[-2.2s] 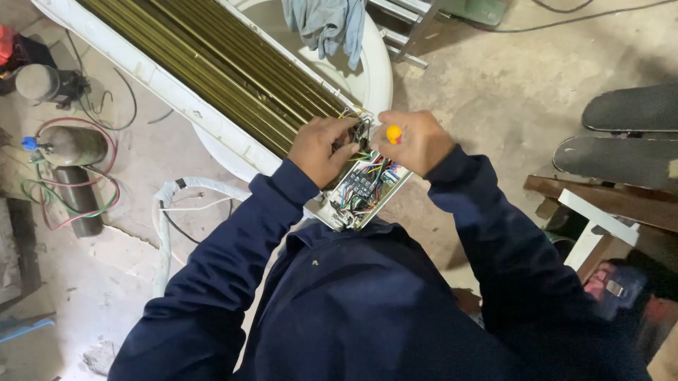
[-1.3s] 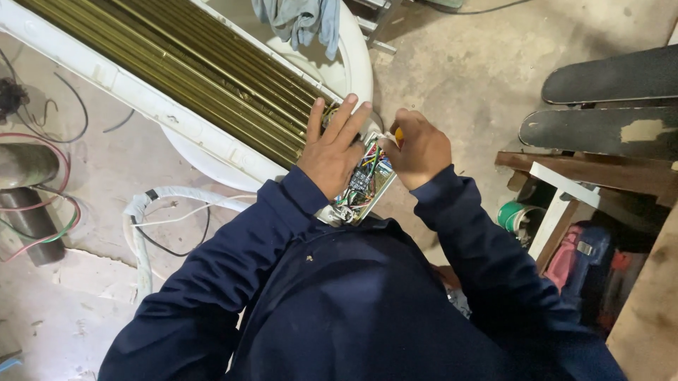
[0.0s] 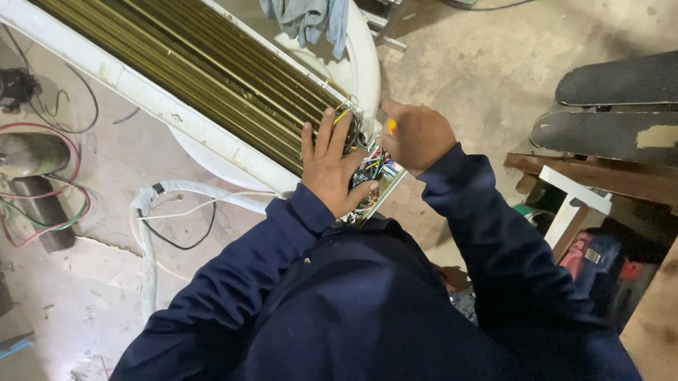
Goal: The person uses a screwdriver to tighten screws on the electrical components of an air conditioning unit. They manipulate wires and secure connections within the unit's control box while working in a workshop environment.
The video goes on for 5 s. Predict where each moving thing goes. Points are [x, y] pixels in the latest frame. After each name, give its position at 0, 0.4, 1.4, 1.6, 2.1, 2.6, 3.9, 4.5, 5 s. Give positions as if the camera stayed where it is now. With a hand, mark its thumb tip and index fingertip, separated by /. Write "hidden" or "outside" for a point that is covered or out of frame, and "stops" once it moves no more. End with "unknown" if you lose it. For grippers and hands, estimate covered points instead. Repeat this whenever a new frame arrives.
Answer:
red and yellow screwdriver: [391, 127] [389, 118] [435, 134] [388, 137] [380, 145] [368, 132] [382, 140] [395, 141] [405, 144]
yellow-green ground wire: hidden [343, 153] [343, 153] [343, 153] [341, 148] [342, 138] [340, 128] [338, 121] [306, 158]
left hand: [374, 186]/[365, 155] [346, 169]/[355, 148] [303, 141]/[321, 117] [320, 135]/[339, 118] [319, 126]/[328, 115] [333, 123]/[349, 109] [333, 108]/[369, 95] [305, 97]/[316, 90] [266, 167]/[274, 146]
right hand: [380, 141]/[389, 122] [366, 124]/[372, 108] [407, 136]/[418, 128] [367, 142]/[370, 125] [361, 150]/[369, 138] [352, 135]/[361, 111] [360, 139]/[370, 129] [371, 139]/[376, 130] [379, 142]/[386, 126]

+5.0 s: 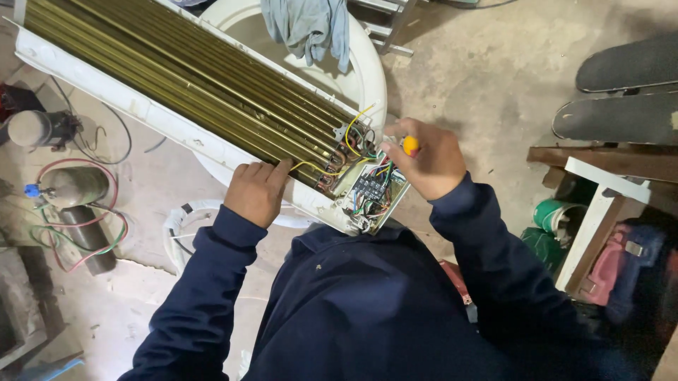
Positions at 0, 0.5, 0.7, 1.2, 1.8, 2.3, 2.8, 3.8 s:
red and yellow screwdriver: [411, 147] [489, 220] [499, 252] [572, 247] outside outside outside outside
yellow-green ground wire: [317, 168] [314, 155] [322, 151] [362, 156] hidden hidden hidden hidden
left hand: [281, 180]/[287, 159] [296, 165]/[293, 143] [296, 155]/[294, 139] [322, 196]/[315, 177] [642, 277]/[652, 269] outside outside outside
right hand: [384, 147]/[390, 131] [466, 187]/[473, 180] [477, 217]/[492, 205] [548, 231]/[558, 218] outside outside outside outside

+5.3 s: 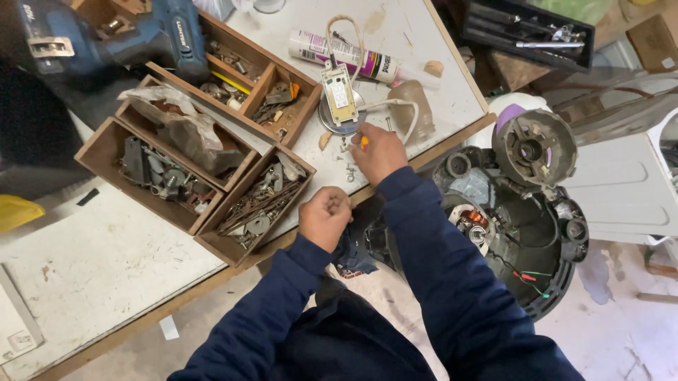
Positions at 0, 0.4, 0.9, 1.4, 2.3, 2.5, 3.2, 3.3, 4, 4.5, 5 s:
red and yellow screwdriver: [364, 142] [351, 140] [353, 137] [370, 172] outside outside outside outside outside outside outside
left hand: [348, 202]/[346, 200] [335, 193]/[334, 189] [336, 179]/[337, 169] [332, 177]/[332, 166] outside outside outside outside outside outside outside
right hand: [351, 149]/[358, 133] [340, 146]/[349, 129] [344, 140]/[352, 122] [341, 140]/[355, 115] outside outside outside outside outside outside outside

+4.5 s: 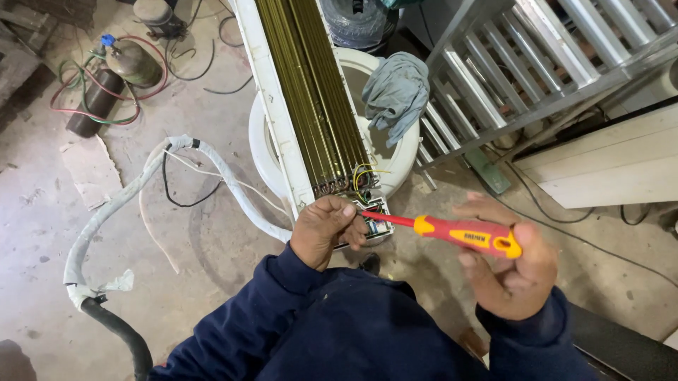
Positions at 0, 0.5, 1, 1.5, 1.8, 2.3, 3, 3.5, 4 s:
red and yellow screwdriver: [450, 231] [459, 183] [431, 182] [462, 156] [468, 168] [445, 158] [433, 157] [432, 156] [426, 162]
small metal screw: [358, 212] [375, 194] [360, 194] [388, 162] [397, 171] [387, 167] hidden hidden hidden
left hand: [350, 207]/[354, 216] [301, 185]/[311, 177] [298, 206]/[303, 206] [352, 167]/[353, 159] [367, 168]/[365, 164] [364, 173]/[367, 169] stops
right hand: [463, 254]/[530, 218] [480, 185]/[506, 157] [445, 187]/[472, 153] [483, 155]/[507, 133] [491, 165]/[512, 146] [459, 158]/[480, 134] [443, 158]/[462, 135] [441, 158]/[460, 135] [435, 165]/[446, 149]

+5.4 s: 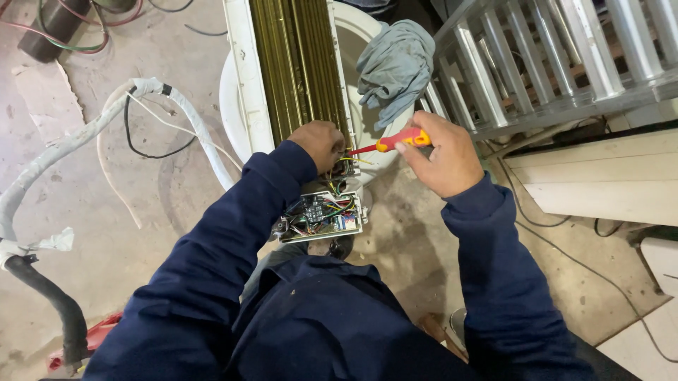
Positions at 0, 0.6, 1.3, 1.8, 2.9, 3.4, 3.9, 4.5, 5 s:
red and yellow screwdriver: [394, 142] [396, 136] [390, 144] [395, 140] [396, 143] [393, 141] [396, 145] [394, 143] [405, 156]
left hand: [338, 151]/[338, 148] [381, 153]/[386, 139] [366, 121]/[373, 112] [266, 136]/[267, 135] [386, 147]/[390, 133] [385, 139]/[395, 138] [381, 148]/[388, 142] [377, 150]/[388, 144] [352, 136]/[355, 133]
right hand: [395, 145]/[406, 129] [394, 132]/[424, 120] [394, 134]/[418, 127] [396, 139]/[410, 124] [404, 150]/[416, 121] [400, 142]/[412, 119] [390, 144]/[416, 126] [395, 140]/[416, 137] [398, 154]/[416, 128]

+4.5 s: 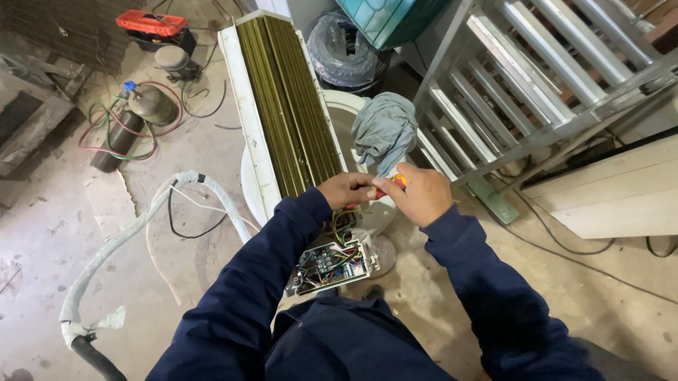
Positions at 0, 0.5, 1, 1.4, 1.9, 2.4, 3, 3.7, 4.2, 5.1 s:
red and yellow screwdriver: [386, 187] [379, 193] [381, 187] [380, 185] [444, 214] [434, 223] [422, 233] [401, 233] [387, 215] [373, 226]
left hand: [373, 196]/[383, 190] [350, 188]/[354, 185] [337, 206]/[340, 198] [337, 210]/[334, 206] [353, 172]/[373, 184] [352, 180]/[393, 195] [375, 204]/[377, 192] [366, 209]/[364, 206] [365, 208]/[360, 209] [334, 210]/[332, 205]
right hand: [382, 184]/[401, 180] [372, 192]/[386, 170] [379, 179]/[397, 177] [377, 182]/[393, 173] [457, 190]/[471, 167] [388, 217]/[390, 211] [401, 207]/[405, 203] [380, 209]/[383, 207] [375, 208]/[377, 202] [343, 205]/[346, 198]

